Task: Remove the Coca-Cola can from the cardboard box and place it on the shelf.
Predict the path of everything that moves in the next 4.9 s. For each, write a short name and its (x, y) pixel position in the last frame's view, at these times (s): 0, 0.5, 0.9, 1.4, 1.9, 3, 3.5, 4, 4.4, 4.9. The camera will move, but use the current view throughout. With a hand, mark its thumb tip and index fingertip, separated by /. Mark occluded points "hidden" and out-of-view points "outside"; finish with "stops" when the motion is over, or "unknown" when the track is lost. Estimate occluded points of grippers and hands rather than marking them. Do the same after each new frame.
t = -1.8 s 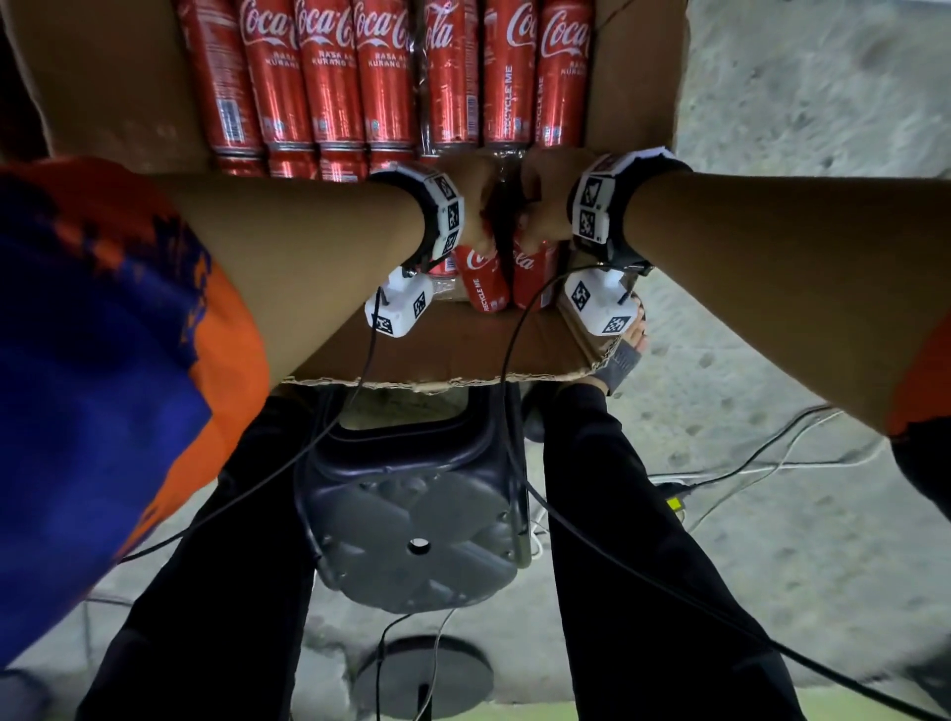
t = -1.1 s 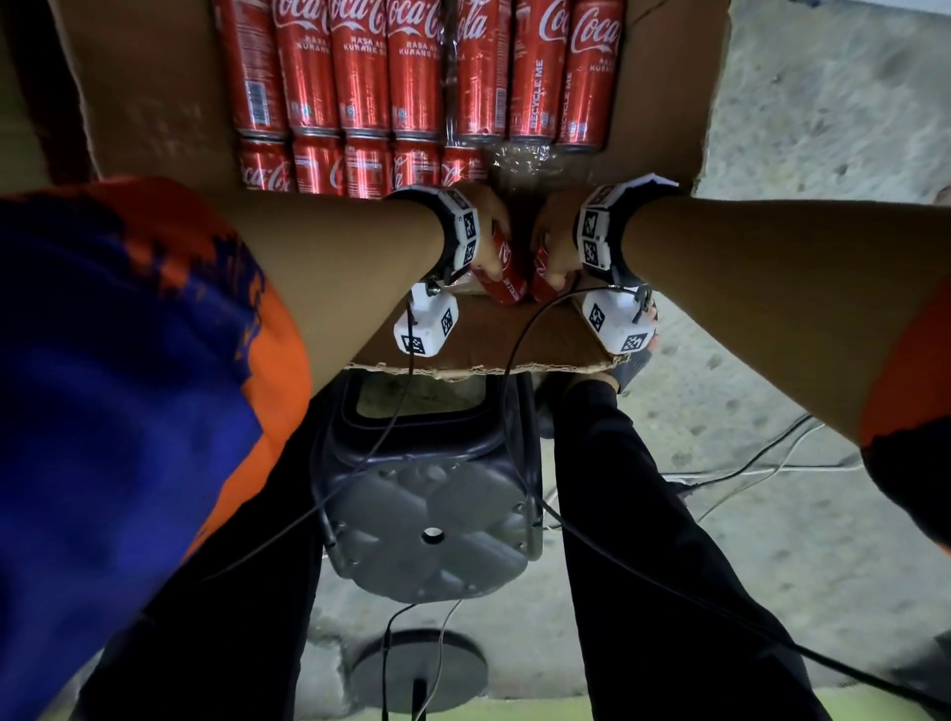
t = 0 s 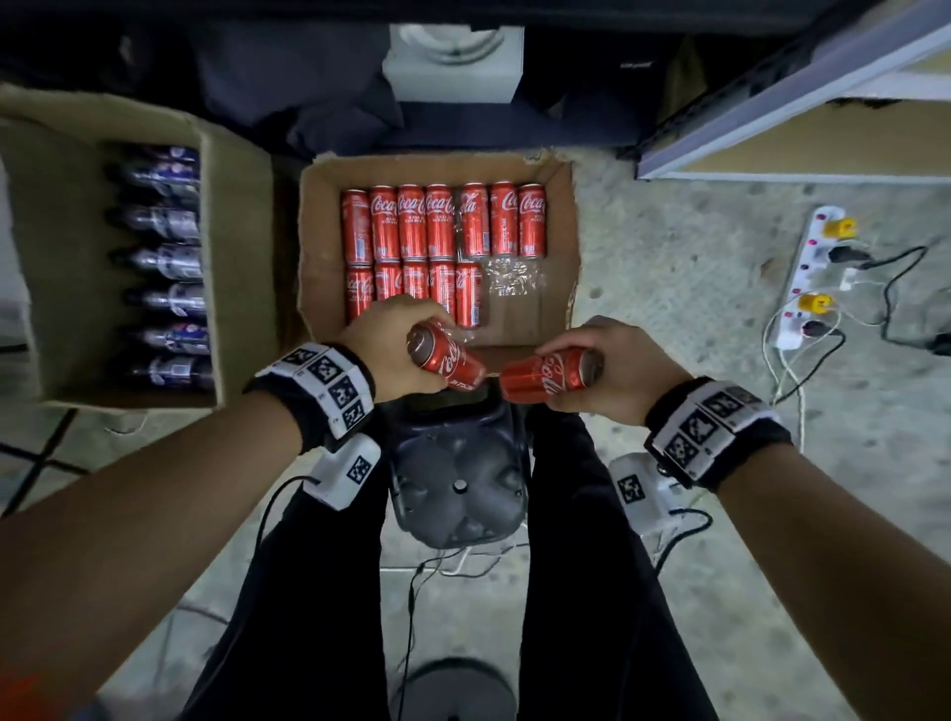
red Coca-Cola can: (446, 357) (353, 441) hidden hidden hidden hidden hidden hidden hidden hidden
red Coca-Cola can: (550, 375) (704, 421) hidden hidden hidden hidden hidden hidden hidden hidden
left hand: (445, 389)/(452, 333) (378, 500)/(290, 329) unknown
right hand: (551, 409)/(540, 356) (691, 504)/(795, 345) unknown

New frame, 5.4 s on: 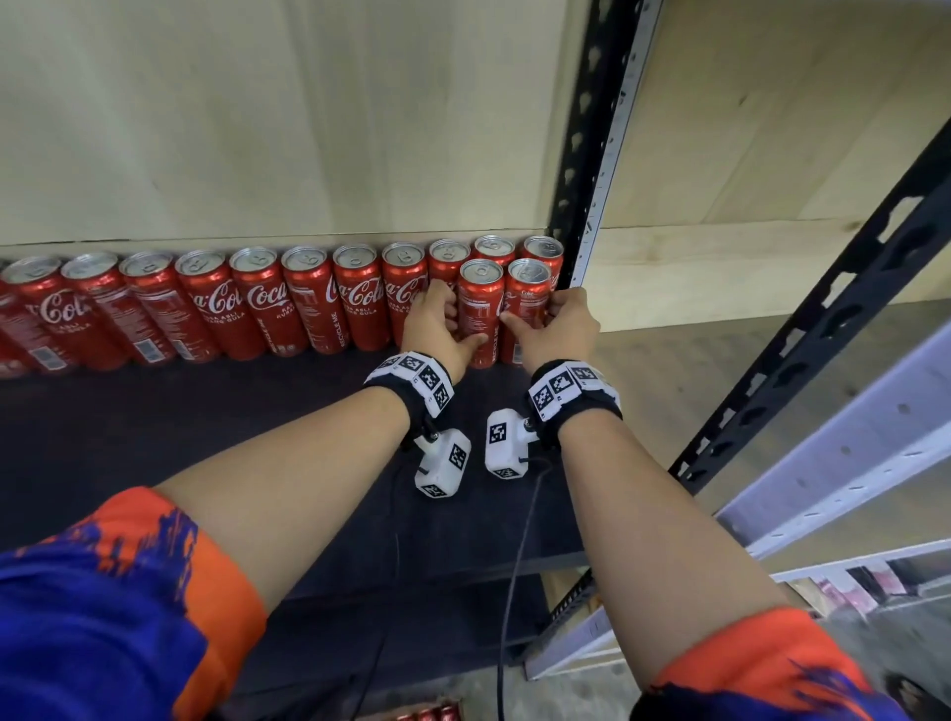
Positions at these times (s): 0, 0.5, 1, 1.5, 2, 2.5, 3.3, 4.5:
left hand: (487, 343)/(457, 313) (488, 343)/(454, 307) (371, 363)/(346, 319) (49, 589)/(45, 493) outside outside outside outside
right hand: (504, 314)/(546, 302) (513, 321)/(546, 306) (451, 377)/(487, 346) (194, 566)/(287, 442) outside outside outside outside

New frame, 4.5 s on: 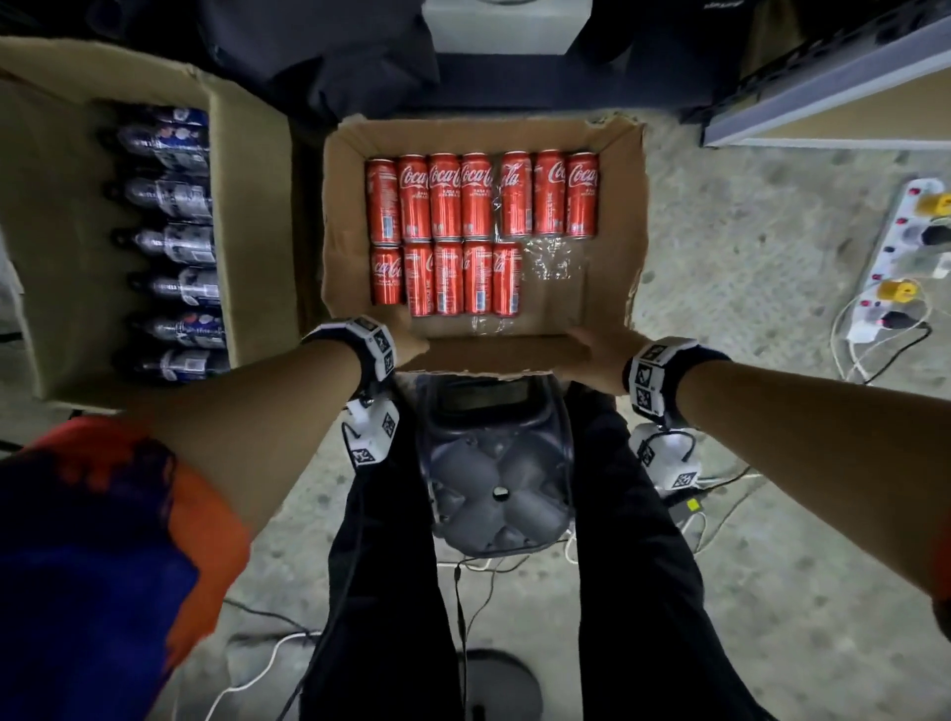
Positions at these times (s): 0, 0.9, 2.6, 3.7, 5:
red Coca-Cola can: (477, 278) (480, 275) (480, 313) (456, 417) hidden
red Coca-Cola can: (507, 279) (506, 273) (506, 313) (653, 420) hidden
left hand: (426, 344)/(415, 330) (479, 278)/(479, 234) (489, 330)/(475, 307) (459, 452)/(460, 392) unknown
right hand: (546, 372)/(557, 341) (497, 278)/(497, 256) (506, 314)/(504, 290) (652, 453)/(632, 390) unknown

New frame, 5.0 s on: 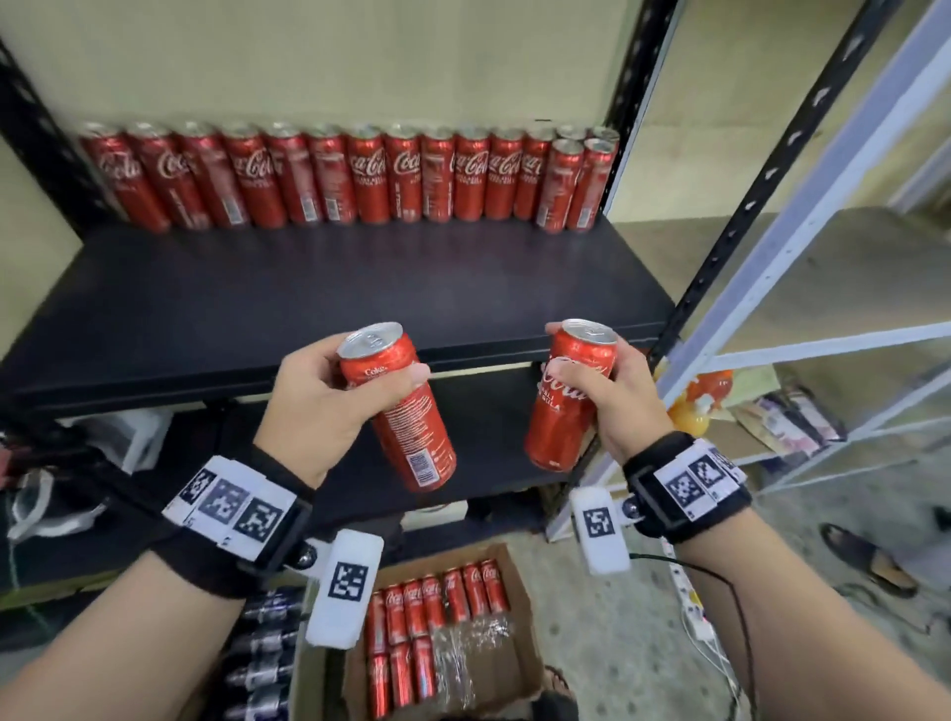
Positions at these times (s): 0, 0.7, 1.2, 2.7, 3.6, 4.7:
red Coca-Cola can: (400, 407) (403, 277) (493, 246) (524, 256) (507, 191) (498, 187)
red Coca-Cola can: (569, 395) (564, 289) (579, 245) (562, 263) (533, 199) (525, 187)
left hand: (421, 379)/(410, 341) (448, 248)/(432, 218) (523, 234)/(513, 202) (536, 254)/(542, 207) (506, 200)/(515, 156) (499, 192)/(506, 125)
right hand: (549, 366)/(553, 331) (531, 261)/(536, 234) (561, 222)/(566, 200) (574, 256)/(552, 210) (547, 200)/(536, 159) (523, 170)/(529, 125)

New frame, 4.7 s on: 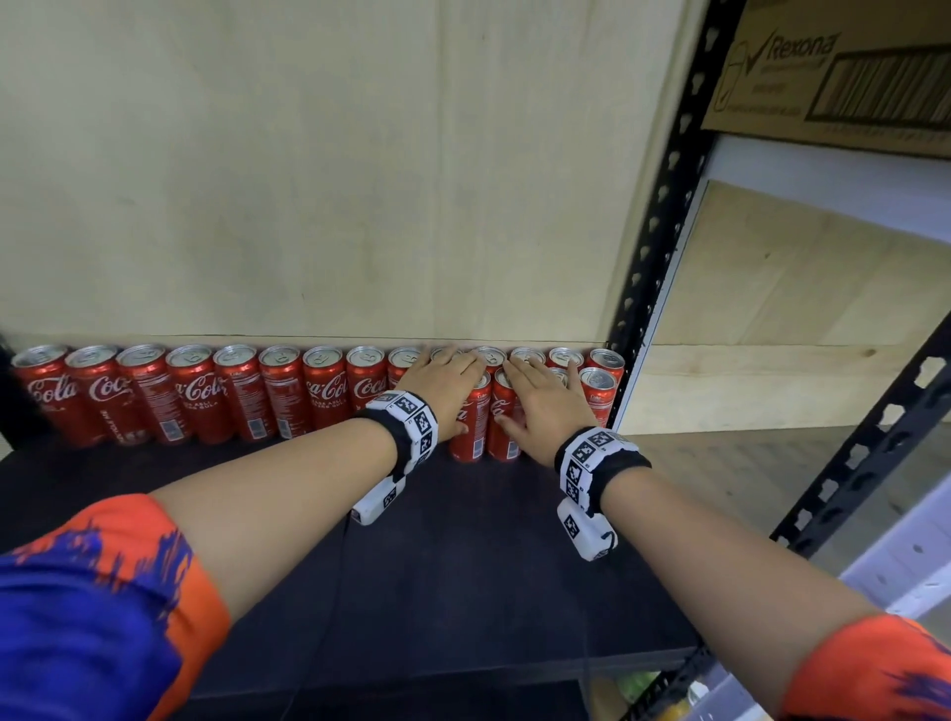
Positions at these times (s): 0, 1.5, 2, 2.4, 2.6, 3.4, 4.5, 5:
left hand: (469, 427)/(482, 354) outside outside outside outside outside outside outside
right hand: (497, 410)/(508, 357) outside outside outside outside outside outside unknown

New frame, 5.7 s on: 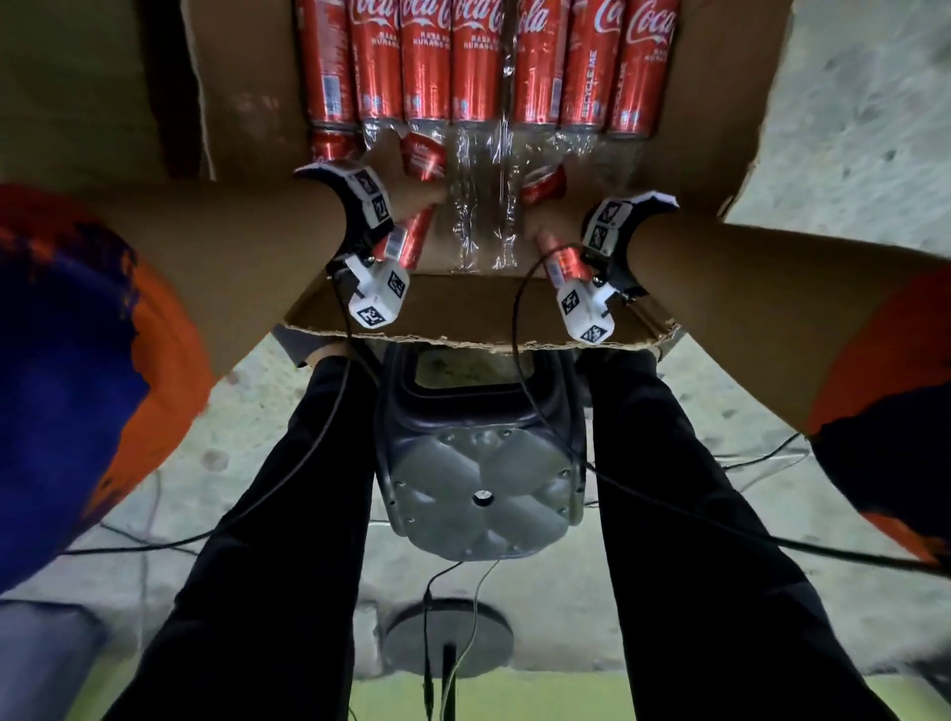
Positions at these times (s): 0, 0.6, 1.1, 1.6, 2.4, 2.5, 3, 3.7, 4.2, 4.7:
red Coca-Cola can: (412, 201) (419, 360) hidden hidden hidden hidden hidden hidden hidden hidden
red Coca-Cola can: (553, 226) (646, 373) hidden hidden hidden hidden hidden hidden hidden hidden
left hand: (441, 191)/(416, 147) (505, 365)/(472, 276) unknown
right hand: (524, 226)/(544, 178) (559, 357)/(574, 304) unknown

